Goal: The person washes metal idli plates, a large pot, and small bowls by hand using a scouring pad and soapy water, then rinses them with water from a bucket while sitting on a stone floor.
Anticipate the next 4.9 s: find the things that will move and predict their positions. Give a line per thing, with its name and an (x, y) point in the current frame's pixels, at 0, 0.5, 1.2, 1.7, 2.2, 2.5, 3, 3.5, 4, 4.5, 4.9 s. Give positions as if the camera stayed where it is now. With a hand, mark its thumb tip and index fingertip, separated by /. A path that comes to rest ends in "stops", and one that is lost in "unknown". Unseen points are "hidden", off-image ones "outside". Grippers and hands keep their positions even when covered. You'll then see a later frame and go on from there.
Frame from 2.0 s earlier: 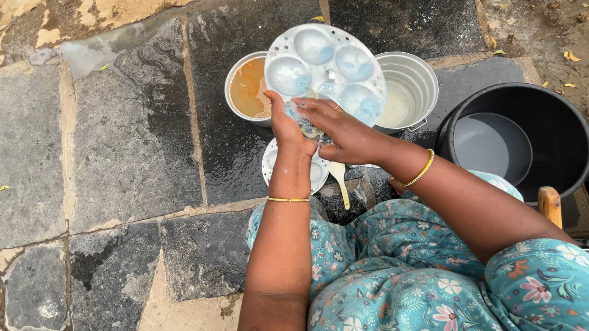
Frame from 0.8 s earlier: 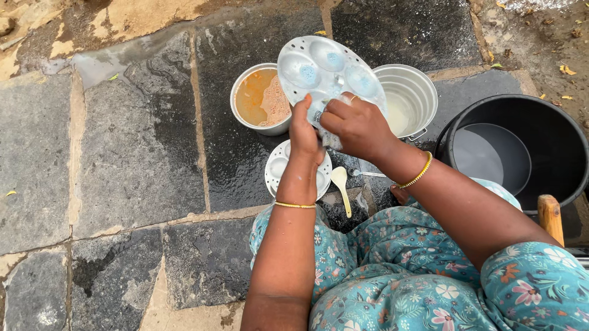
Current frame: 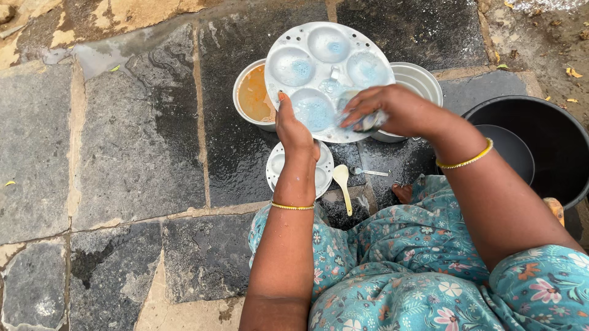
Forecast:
metal idli plate: (331, 81) (315, 75) (348, 73) (386, 75) (346, 80) (341, 83) (340, 80) (322, 79) (309, 74) (316, 79) (326, 75)
soapy scouring pad: (363, 114) (358, 122) (317, 124) (335, 75) (334, 103) (335, 116) (335, 121) (335, 125) (338, 92) (340, 105) (361, 89)
left hand: (281, 96)/(292, 86) (265, 92)/(283, 81) (267, 96)/(308, 76) (319, 88)/(342, 72) (293, 84)/(298, 76) (289, 84)/(292, 79) (294, 83)/(297, 77) (254, 95)/(281, 82) (250, 102)/(259, 92) (269, 100)/(271, 91) (277, 98)/(280, 97)
right hand: (372, 124)/(341, 122) (363, 129)/(342, 112) (329, 142)/(305, 115) (335, 92)/(335, 58) (355, 105)/(332, 98) (347, 126)/(326, 125) (334, 126)/(318, 110) (346, 139)/(335, 140) (350, 105)/(339, 93) (345, 116)/(349, 105) (363, 64)/(355, 45)

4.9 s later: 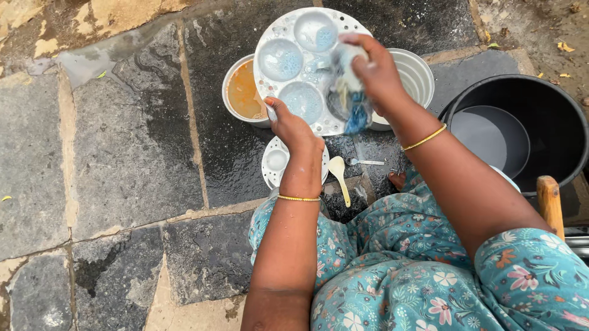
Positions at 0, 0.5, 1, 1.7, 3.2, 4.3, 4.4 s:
metal idli plate: (315, 72) (306, 87) (313, 88) (309, 76) (315, 76) (323, 72) (325, 64)
soapy scouring pad: (350, 85) (323, 104) (317, 115) (337, 81) (349, 93) (371, 48) (395, 37)
left hand: (266, 97)/(270, 96) (252, 105)/(272, 98) (290, 102)/(306, 92) (279, 100)/(294, 82) (255, 95)/(270, 83) (263, 90)/(261, 86) (261, 92)/(261, 95)
right hand: (352, 60)/(342, 41) (338, 154)/(319, 106) (315, 135)/(316, 107) (333, 101)/(338, 67) (352, 110)/(356, 77) (353, 52)/(353, 45) (388, 32)/(387, 26)

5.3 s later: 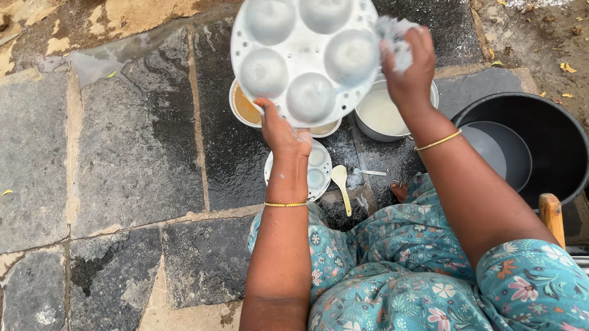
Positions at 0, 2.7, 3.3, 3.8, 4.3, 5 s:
metal idli plate: (306, 51) (386, 176) (378, 178) stops
metal idli plate: (298, 170) (298, 170) (293, 169) (276, 128) (341, 118) (348, 95)
soapy scouring pad: (394, 40) hidden (389, 82) (362, 83) (324, 79) (309, 104)
left hand: (256, 98)/(270, 87) (381, 194)/(386, 194) (286, 194)/(281, 202) (274, 143)/(262, 132) (310, 135)/(301, 108) (299, 116)/(308, 86)

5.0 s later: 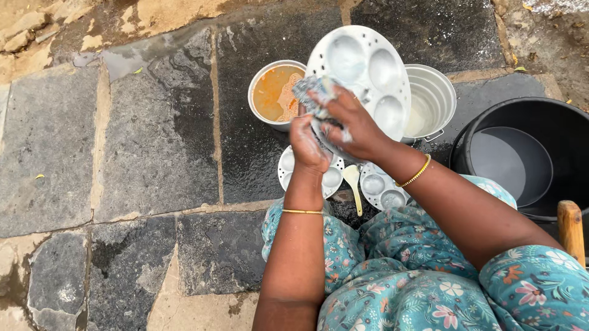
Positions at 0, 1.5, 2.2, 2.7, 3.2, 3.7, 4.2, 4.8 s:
metal idli plate: (358, 92) (349, 88) (341, 89) (349, 88) (346, 87) (340, 84) (321, 77) (317, 80)
soapy scouring pad: (317, 97) (334, 112) (334, 109) (334, 109) (331, 116) (360, 99) (346, 103) (355, 104)
left hand: (307, 109)/(318, 80) (318, 104)/(317, 90) (301, 101)/(300, 86) (299, 103)/(299, 94) (298, 103)/(309, 91) (286, 107)/(288, 96) (266, 111)/(272, 99) (264, 114)/(271, 103)
right hand: (328, 124)/(314, 90) (338, 120)/(346, 102) (337, 110)/(343, 93) (351, 131)/(341, 120) (337, 110)/(327, 85) (355, 124)/(353, 104) (349, 108)/(353, 89) (355, 126)/(350, 108)

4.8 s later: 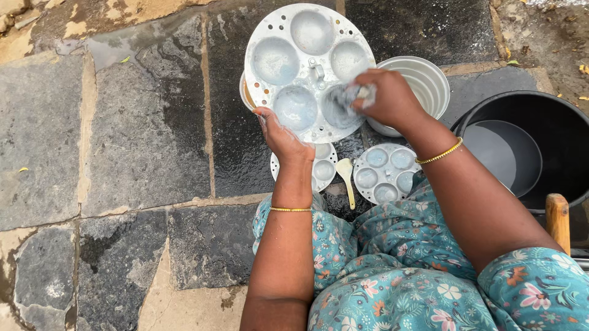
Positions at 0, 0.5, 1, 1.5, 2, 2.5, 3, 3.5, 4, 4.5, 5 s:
metal idli plate: (311, 73) (313, 65) (313, 93) (315, 71) (334, 74) (327, 72) (327, 61) (326, 76) (315, 78) (320, 71) (311, 64)
soapy scouring pad: (352, 97) (332, 112) (332, 109) (328, 114) (323, 122) (329, 115) (325, 112) (334, 127) (337, 113) (361, 101) (339, 97)
left hand: (257, 109)/(263, 97) (260, 104)/(265, 88) (286, 109)/(301, 95) (314, 108)/(312, 96) (287, 95)/(325, 94) (287, 101)/(297, 91) (293, 94)/(309, 85) (284, 105)/(303, 93) (267, 103)/(288, 91) (283, 103)/(294, 89) (306, 111)/(289, 95)
right hand: (352, 121)/(346, 102) (338, 124)/(329, 104) (334, 131)/(329, 109) (337, 127)/(335, 111) (324, 137)/(315, 111) (338, 141)/(323, 124) (331, 123)/(328, 95) (339, 143)/(330, 124) (339, 137)/(323, 112) (353, 121)/(345, 96) (341, 110)/(344, 89)

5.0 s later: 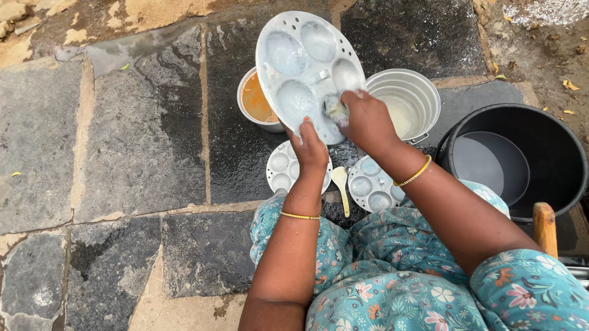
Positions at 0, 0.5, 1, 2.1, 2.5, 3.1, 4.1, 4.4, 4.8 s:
metal idli plate: (311, 78) (316, 66) (314, 68) (305, 67) (312, 71) (348, 96) (315, 82) (312, 83) (320, 82)
soapy scouring pad: (337, 110) (344, 102) (333, 112) (345, 103) (345, 95) (346, 130) (333, 122) (357, 123) (341, 134)
left hand: (305, 122)/(289, 106) (310, 121)/(301, 105) (304, 121)/(304, 112) (304, 123)/(290, 107) (303, 117)/(299, 107) (298, 114)/(295, 108) (288, 118)/(304, 103) stops
right hand: (339, 122)/(342, 102) (347, 111)/(348, 93) (326, 125)/(325, 104) (342, 115)/(352, 92) (347, 91)/(342, 78) (355, 149)/(337, 128) (339, 131)/(328, 119) (350, 136)/(346, 116) (368, 143)/(332, 137)

